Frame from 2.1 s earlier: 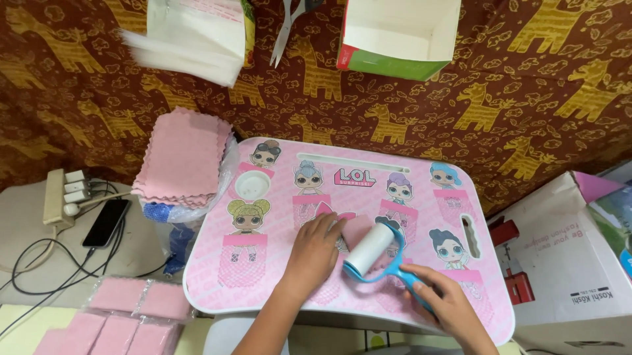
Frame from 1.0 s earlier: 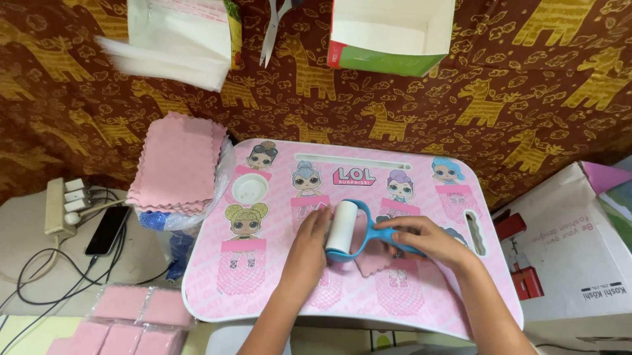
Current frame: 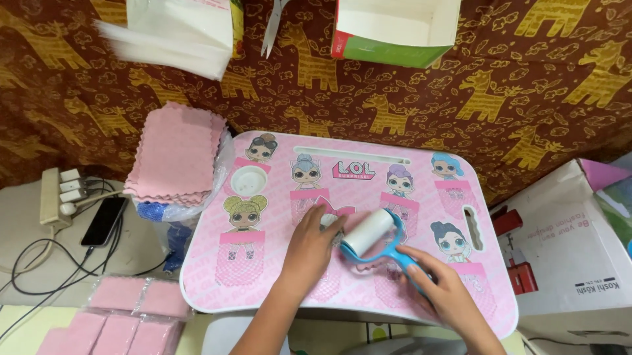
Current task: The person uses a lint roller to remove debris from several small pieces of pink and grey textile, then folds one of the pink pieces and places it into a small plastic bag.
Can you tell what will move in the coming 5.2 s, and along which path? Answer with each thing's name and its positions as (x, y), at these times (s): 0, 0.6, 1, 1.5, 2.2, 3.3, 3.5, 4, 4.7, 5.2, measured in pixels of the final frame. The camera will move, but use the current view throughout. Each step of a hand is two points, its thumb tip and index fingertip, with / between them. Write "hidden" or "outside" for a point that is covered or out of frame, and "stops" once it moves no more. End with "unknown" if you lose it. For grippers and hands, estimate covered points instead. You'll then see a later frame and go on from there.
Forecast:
blue lint roller: (383, 247) (379, 233) (392, 271) (376, 236) (385, 252) (365, 228) (385, 232) (438, 216) (404, 9) (397, 20)
left hand: (325, 236)/(345, 214) (322, 233)/(331, 203) (325, 236)/(343, 213) (325, 237)/(338, 209) (322, 237)/(337, 209) (323, 232)/(336, 206) (328, 237)/(344, 217) stops
right hand: (408, 267)/(394, 249) (391, 264)/(389, 240) (405, 309)/(403, 281) (390, 269)/(387, 243) (407, 280)/(398, 257) (401, 236)/(382, 222) (419, 240)/(400, 225) (474, 252)/(458, 227) (486, 43)/(447, 46) (359, 159)/(321, 151)

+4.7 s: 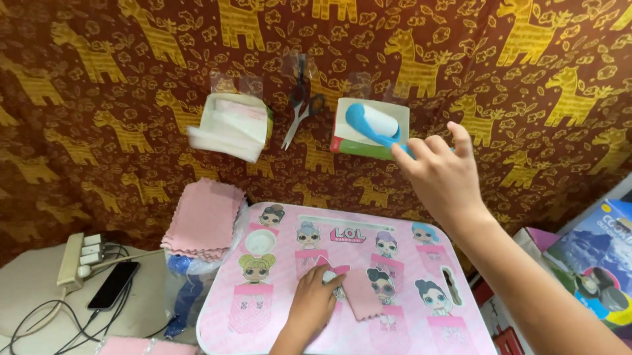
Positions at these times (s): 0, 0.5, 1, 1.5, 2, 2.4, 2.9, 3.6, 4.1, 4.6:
small clear plastic bag: hidden hidden hidden hidden (242, 128) (249, 128) (339, 209) (335, 266) (334, 278) (326, 282)
left hand: (331, 294)/(344, 275) (329, 294)/(343, 275) (326, 292)/(342, 267) (251, 162)/(259, 142) (218, 132)/(238, 139) (234, 112)/(248, 108) (337, 248)/(343, 240) (329, 259)/(311, 243) (318, 252)/(321, 255) (314, 252)/(315, 257)
right hand: (422, 150)/(401, 151) (352, 221)/(326, 214) (361, 259)/(355, 252) (359, 259)/(353, 255) (359, 259)/(354, 252) (361, 257)/(355, 251) (368, 253)/(349, 244) (367, 256)/(352, 252) (371, 261)/(363, 254) (361, 275)/(359, 271)

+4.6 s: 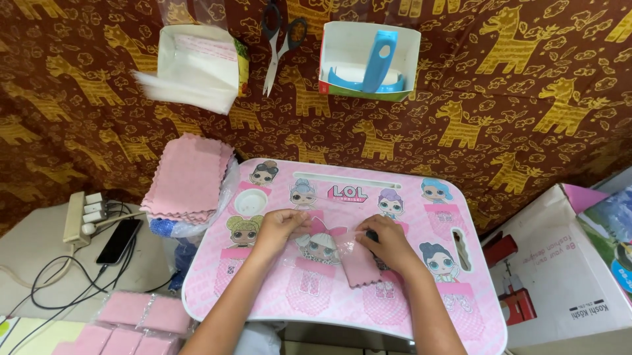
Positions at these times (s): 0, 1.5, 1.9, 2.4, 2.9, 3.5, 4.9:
folded pink cloth: (358, 260) (376, 220) (370, 221) (373, 219) (368, 224) (363, 229) (344, 250)
small clear plastic bag: (320, 243) (353, 269) (356, 269) (354, 270) (351, 266) (349, 262) (337, 261)
left hand: (307, 212)/(309, 216) (351, 239)/(350, 236) (350, 240)/(348, 235) (351, 244)/(349, 238) (352, 239)/(348, 233) (348, 230)/(348, 230) (344, 226)/(344, 223)
right hand: (358, 236)/(357, 231) (396, 204)/(397, 198) (390, 204)/(393, 197) (395, 203)/(398, 198) (385, 204)/(389, 197) (377, 209)/(380, 201) (352, 229)/(346, 221)

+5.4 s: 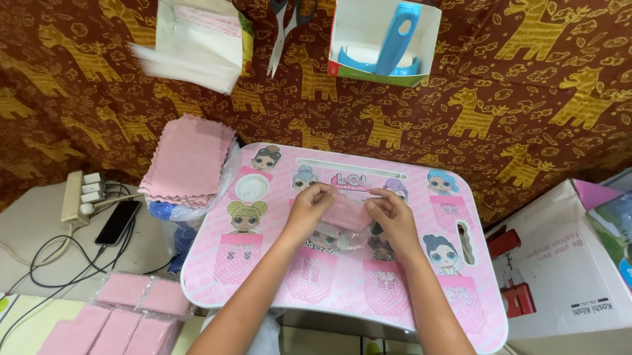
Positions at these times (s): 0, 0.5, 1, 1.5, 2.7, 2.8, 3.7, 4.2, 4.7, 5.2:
folded pink cloth: (348, 214) (352, 220) (354, 225) (350, 217) (351, 214) stops
small clear plastic bag: (343, 223) (349, 222) (352, 221) (350, 215) (351, 208) (353, 208) (355, 200) (356, 202) (352, 213) (351, 211)
left hand: (333, 196)/(339, 191) (338, 198)/(342, 193) (347, 215)/(343, 191) (343, 209)/(340, 186) (337, 205)/(341, 195) (335, 202)/(339, 196) (330, 197)/(338, 190) (329, 197)/(338, 190) (327, 201)/(333, 196) (332, 207)/(329, 191)
right hand: (368, 205)/(372, 188) (373, 206)/(382, 188) (376, 200)/(390, 181) (365, 207)/(366, 191) (372, 200)/(367, 192) (372, 201)/(370, 190) (380, 204)/(374, 194) (382, 205)/(374, 192) (380, 205)/(374, 198) (376, 211)/(376, 195)

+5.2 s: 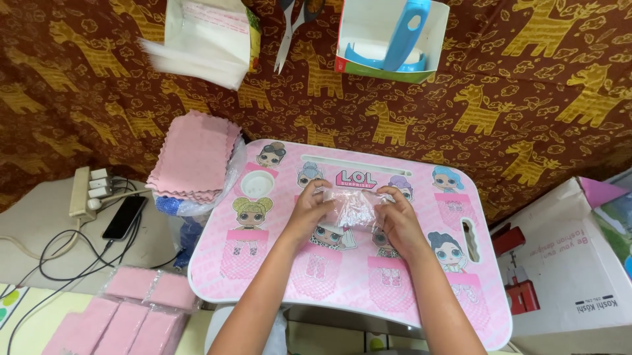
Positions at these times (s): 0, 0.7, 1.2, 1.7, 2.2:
folded pink cloth: (354, 207) (353, 196) (350, 195) (349, 189) (354, 196)
small clear plastic bag: (354, 207) (353, 196) (350, 195) (349, 189) (352, 196)
left hand: (334, 203)/(331, 187) (332, 197)/(314, 168) (351, 207)/(357, 202) (342, 199)/(333, 193) (339, 196)/(329, 188)
right hand: (378, 207)/(379, 191) (372, 207)/(379, 185) (372, 207)/(377, 186) (362, 211)/(369, 182) (371, 208)/(373, 188)

